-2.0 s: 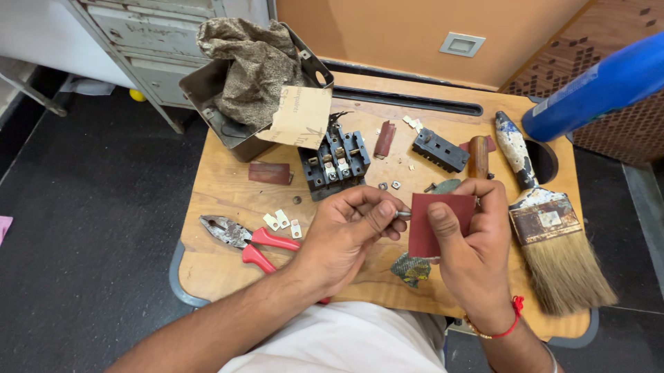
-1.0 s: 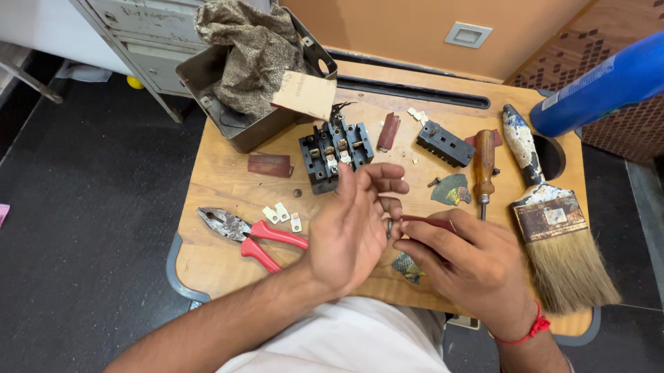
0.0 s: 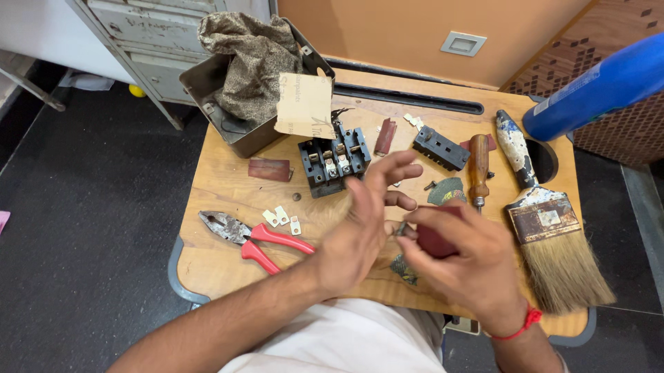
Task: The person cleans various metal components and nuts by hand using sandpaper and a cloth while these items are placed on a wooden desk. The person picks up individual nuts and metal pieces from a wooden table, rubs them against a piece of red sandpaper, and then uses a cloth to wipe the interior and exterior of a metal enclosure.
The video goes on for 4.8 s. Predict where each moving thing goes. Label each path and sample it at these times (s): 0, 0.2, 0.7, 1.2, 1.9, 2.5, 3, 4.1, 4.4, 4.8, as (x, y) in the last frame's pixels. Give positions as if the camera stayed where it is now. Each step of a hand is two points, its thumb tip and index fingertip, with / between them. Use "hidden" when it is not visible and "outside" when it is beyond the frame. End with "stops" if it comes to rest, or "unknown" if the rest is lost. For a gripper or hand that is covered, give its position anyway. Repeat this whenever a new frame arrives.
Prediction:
red sandpaper sheet: (438, 234) (478, 224) (475, 227) (446, 230) (459, 214) (469, 234) (448, 222) (446, 244) (442, 240) (440, 234)
small metal contact strip: (402, 228) (434, 216) (419, 209) (413, 210) (423, 224) (424, 226) (418, 225) stops
left hand: (341, 178)/(413, 159) (381, 185)/(410, 196) (405, 211)/(416, 203) (408, 210)/(411, 207) (420, 228)/(423, 226) (414, 226)/(418, 223) (416, 227)/(416, 224) (413, 230)/(419, 224) (409, 222)/(418, 218) (405, 215)/(417, 212)
right hand: (402, 242)/(414, 216) (431, 225)/(454, 202) (437, 222)/(448, 203) (431, 213)/(444, 195) (454, 191)/(463, 183) (464, 213)/(471, 201) (445, 201)/(452, 193) (437, 219)/(445, 209) (432, 216)/(442, 207) (431, 213)/(443, 204)

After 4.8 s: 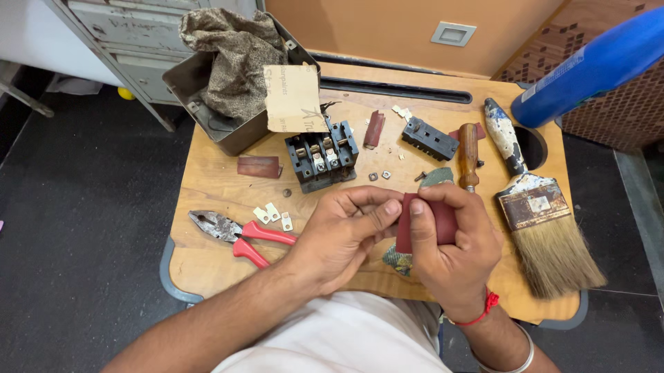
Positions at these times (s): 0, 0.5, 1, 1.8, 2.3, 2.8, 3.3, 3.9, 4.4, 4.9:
red sandpaper sheet: (427, 223) (433, 219) (439, 212) (429, 227) (441, 206) (437, 217) (426, 226) (426, 229) (440, 211) (438, 212)
left hand: (392, 205)/(405, 201) (398, 216)/(406, 209) (404, 218)/(406, 216) (393, 202)/(398, 207) (401, 209)/(404, 213) (396, 207)/(403, 209) (393, 198)/(398, 199) (393, 198)/(399, 200) (404, 209)/(408, 207) (399, 209)/(408, 205)
right hand: (419, 202)/(430, 193) (429, 197)/(439, 187) (436, 189)/(447, 182) (426, 204)/(436, 195) (442, 183)/(446, 180) (436, 196)/(445, 187) (425, 204)/(434, 193) (422, 205)/(429, 195) (440, 187)/(445, 179) (441, 190)/(447, 183)

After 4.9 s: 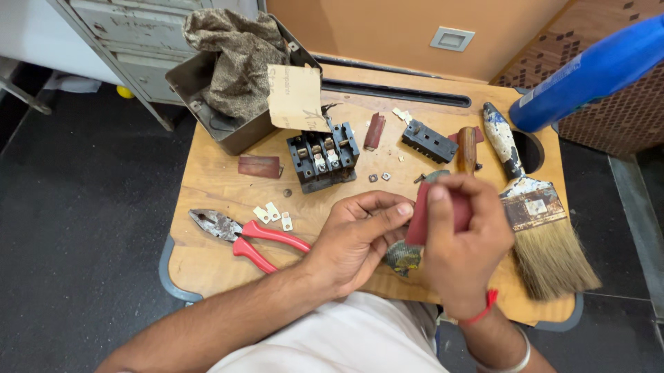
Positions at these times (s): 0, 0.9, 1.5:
red sandpaper sheet: (438, 212) (431, 212) (447, 202)
left hand: (400, 208)/(409, 205) (394, 195)/(402, 194) (407, 205)/(415, 207)
right hand: (441, 191)/(448, 184) (432, 193)/(436, 184) (446, 177)/(447, 172)

